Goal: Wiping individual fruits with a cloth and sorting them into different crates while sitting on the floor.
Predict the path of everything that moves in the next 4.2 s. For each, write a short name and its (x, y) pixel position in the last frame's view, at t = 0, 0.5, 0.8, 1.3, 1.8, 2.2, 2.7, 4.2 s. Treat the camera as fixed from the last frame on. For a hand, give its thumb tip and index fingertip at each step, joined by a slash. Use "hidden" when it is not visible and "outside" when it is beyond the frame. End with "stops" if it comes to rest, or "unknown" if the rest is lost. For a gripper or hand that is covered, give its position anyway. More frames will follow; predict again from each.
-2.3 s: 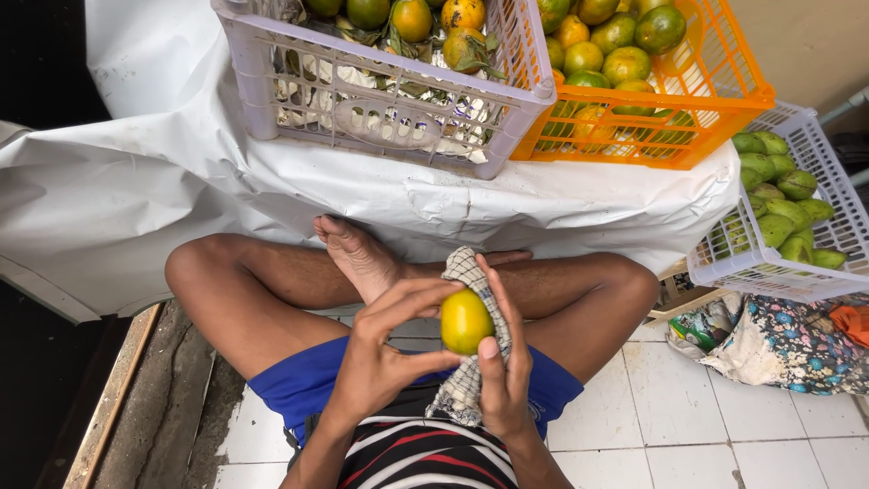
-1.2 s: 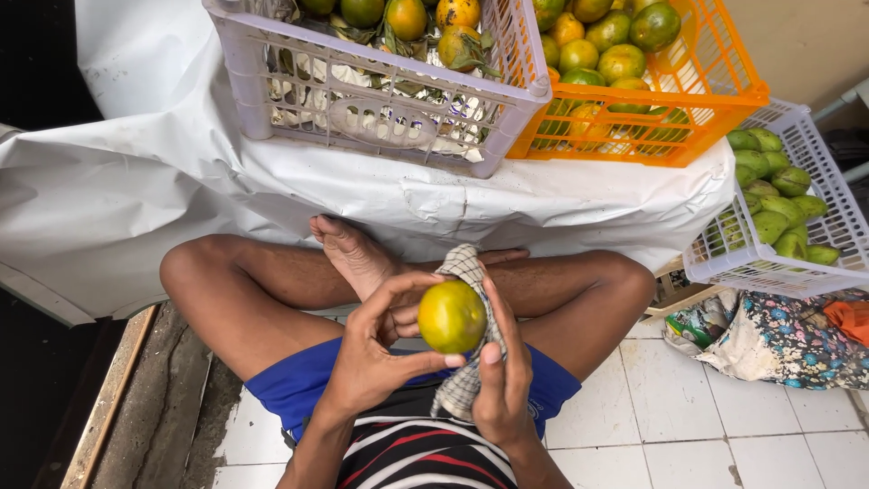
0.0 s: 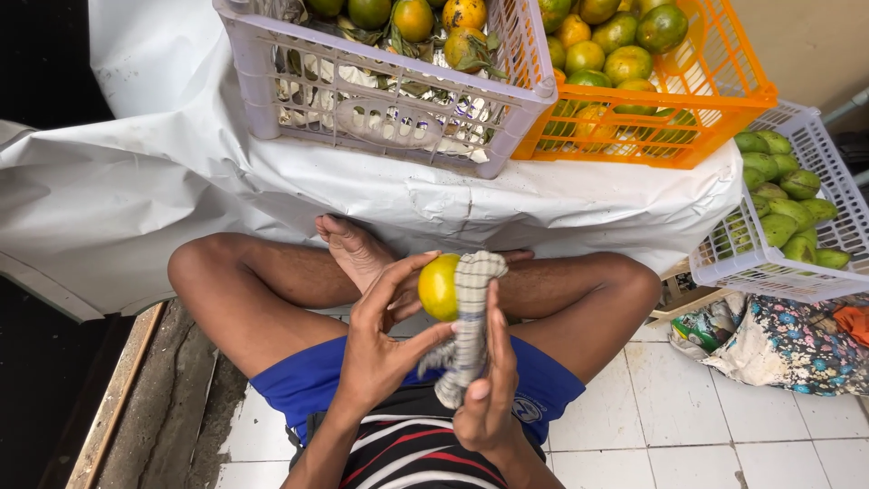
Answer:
yellow-green citrus fruit: (441, 287) (450, 293) (459, 318) (450, 323) (450, 307) (439, 293) (446, 303) (453, 301)
checkered cloth: (470, 323) (473, 319) (477, 302) (465, 292) (479, 304) (464, 318) (474, 318) (499, 315)
left hand: (457, 336)/(432, 253) (462, 335)/(442, 261) (471, 357)/(455, 288) (464, 348)/(456, 285) (469, 356)/(444, 277) (452, 343)/(434, 262) (462, 350)/(426, 293) (463, 347)/(445, 268)
right hand: (480, 374)/(492, 314) (484, 364)/(483, 295) (497, 349)/(468, 290) (466, 358)/(433, 310) (488, 370)/(531, 312) (483, 376)/(477, 305) (501, 341)/(490, 282) (504, 328)/(510, 295)

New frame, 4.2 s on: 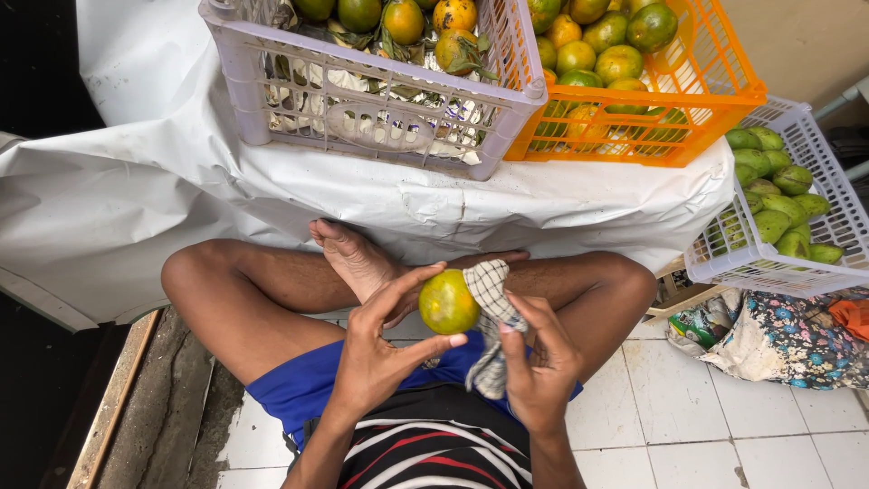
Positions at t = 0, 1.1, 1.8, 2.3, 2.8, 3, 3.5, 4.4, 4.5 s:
yellow-green citrus fruit: (448, 302) (454, 316) (422, 301) (447, 300) (442, 292) (463, 337) (481, 328) (478, 336) (474, 334)
checkered cloth: (494, 315) (471, 299) (456, 310) (473, 310) (465, 321) (480, 306) (495, 312) (456, 358) (454, 360)
left hand: (458, 348)/(440, 270) (463, 354)/(435, 277) (450, 342)/(377, 247) (466, 349)/(426, 249) (461, 341)/(435, 259) (475, 368)/(469, 292) (479, 368)/(472, 301) (474, 382)/(475, 310) (470, 384)/(472, 309)
right hand: (499, 328)/(505, 295) (493, 347)/(483, 287) (445, 375)/(443, 315) (473, 373)/(485, 307) (473, 384)/(477, 306) (487, 372)/(473, 315) (514, 357)/(512, 302) (508, 295)/(465, 298) (504, 298)/(453, 300)

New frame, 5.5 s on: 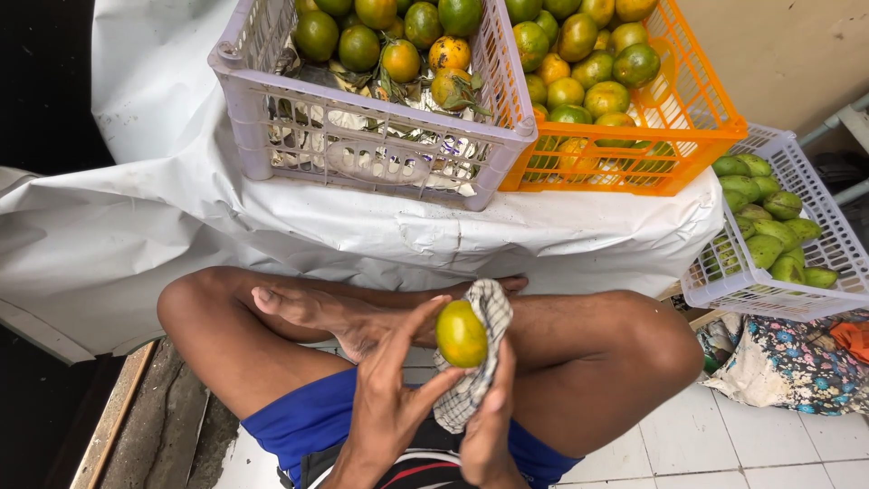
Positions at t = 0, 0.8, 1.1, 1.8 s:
yellow-green citrus fruit: (460, 333) (447, 371) (451, 342) (461, 381)
checkered cloth: (482, 350) (459, 336) (468, 360) (472, 339)
left hand: (466, 377)/(437, 302) (456, 398)/(441, 327) (460, 392)/(440, 304) (465, 416)/(465, 342)
right hand: (502, 394)/(495, 328) (450, 386)/(441, 342) (485, 393)/(480, 328) (486, 393)/(467, 350)

